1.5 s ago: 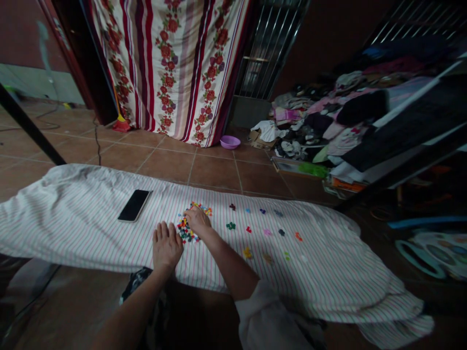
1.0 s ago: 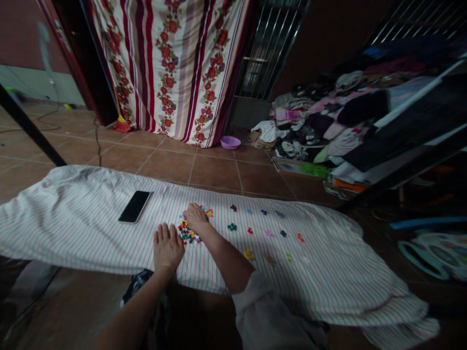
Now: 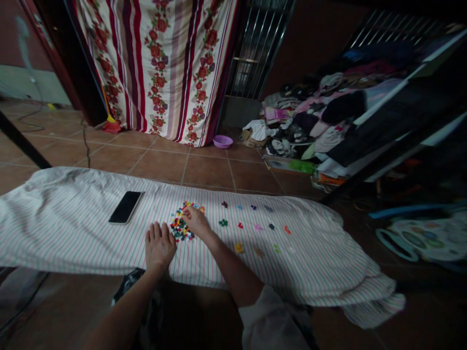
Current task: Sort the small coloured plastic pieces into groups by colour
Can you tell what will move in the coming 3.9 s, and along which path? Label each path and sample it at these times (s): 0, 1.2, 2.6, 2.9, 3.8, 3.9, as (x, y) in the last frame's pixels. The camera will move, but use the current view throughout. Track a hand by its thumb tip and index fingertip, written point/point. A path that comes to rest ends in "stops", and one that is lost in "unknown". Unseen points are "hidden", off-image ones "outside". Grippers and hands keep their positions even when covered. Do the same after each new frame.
dark grey plastic piece: (183, 213) (264, 221) (274, 227) stops
right hand: (185, 216)/(182, 214) (267, 226)/(260, 221) (278, 232)/(271, 225) (279, 233)/(272, 226) (194, 216)/(189, 214) (190, 215)/(185, 212)

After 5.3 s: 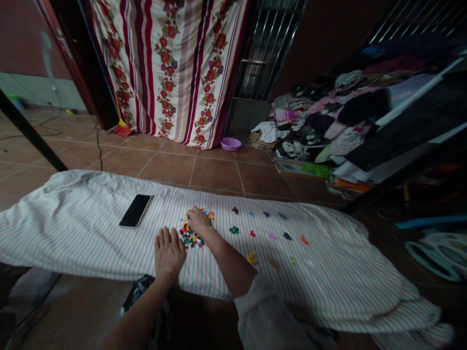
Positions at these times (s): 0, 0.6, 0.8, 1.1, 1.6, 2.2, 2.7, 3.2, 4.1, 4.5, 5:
dark grey plastic piece: hidden (186, 215) (188, 214) (197, 215) (267, 226) (291, 236) stops
right hand: (191, 218)/(188, 218) (190, 218)/(185, 219) (190, 219)/(186, 217) (200, 220)/(196, 218) (268, 230)/(263, 226) (296, 240)/(288, 236) (295, 239)/(287, 234) (294, 244)/(288, 237) (239, 233)/(230, 229) (196, 228)/(190, 227) (191, 225)/(187, 226)

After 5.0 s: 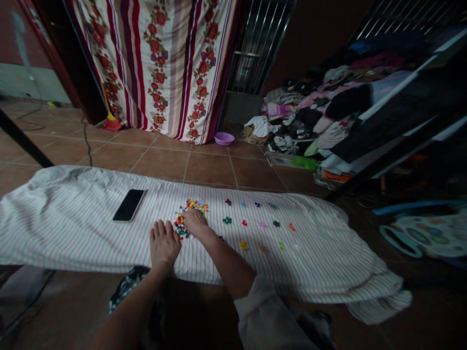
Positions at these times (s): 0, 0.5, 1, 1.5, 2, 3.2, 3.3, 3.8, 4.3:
dark grey plastic piece: hidden (184, 215) (185, 217) (230, 216) (282, 226) stops
right hand: (186, 217)/(181, 218) (186, 218)/(182, 218) (186, 219)/(183, 219) (231, 218)/(227, 216) (286, 232)/(278, 226) (283, 233)/(277, 225) (284, 233)/(277, 226) (253, 224)/(245, 219) (208, 223)/(201, 222)

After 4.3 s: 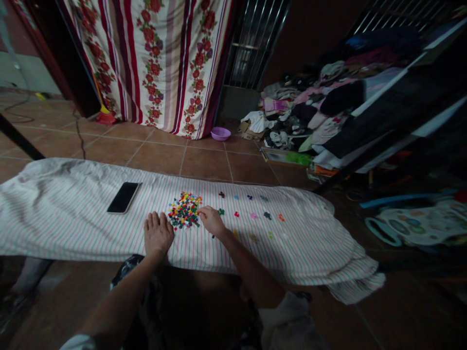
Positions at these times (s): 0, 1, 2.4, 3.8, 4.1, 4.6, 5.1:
black plastic piece: hidden (196, 201) (214, 231) (212, 229) (213, 231) (211, 228) (210, 230)
right hand: (202, 213)/(195, 213) (199, 207)/(194, 206) (216, 235)/(211, 231) (212, 232)/(210, 228) stops

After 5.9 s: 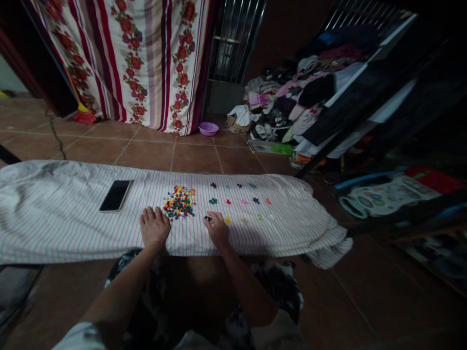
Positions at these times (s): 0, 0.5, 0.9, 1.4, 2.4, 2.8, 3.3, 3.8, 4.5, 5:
black plastic piece: hidden hidden hidden hidden hidden hidden hidden hidden (178, 212) (204, 213)
right hand: (207, 219)/(206, 213) (207, 221)/(206, 212) (205, 221)/(205, 211) (204, 219)/(202, 216) (203, 213)/(196, 208) (187, 211)/(180, 211) (184, 209)/(181, 210) (183, 208)/(180, 209) (179, 214)/(176, 213) (205, 216)/(201, 214)

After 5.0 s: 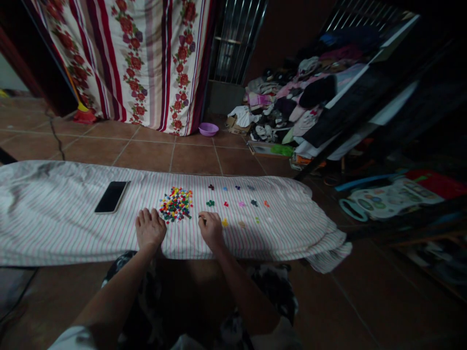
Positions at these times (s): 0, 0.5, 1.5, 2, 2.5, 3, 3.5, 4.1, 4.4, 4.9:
right hand: (202, 219)/(197, 217) (208, 219)/(203, 218) (201, 222)/(199, 220) (204, 223)/(200, 219) (203, 222)/(200, 218) (206, 229)/(205, 218) (207, 225)/(204, 218) (205, 218)/(203, 217) (211, 220)/(205, 215) (209, 229)/(206, 219)

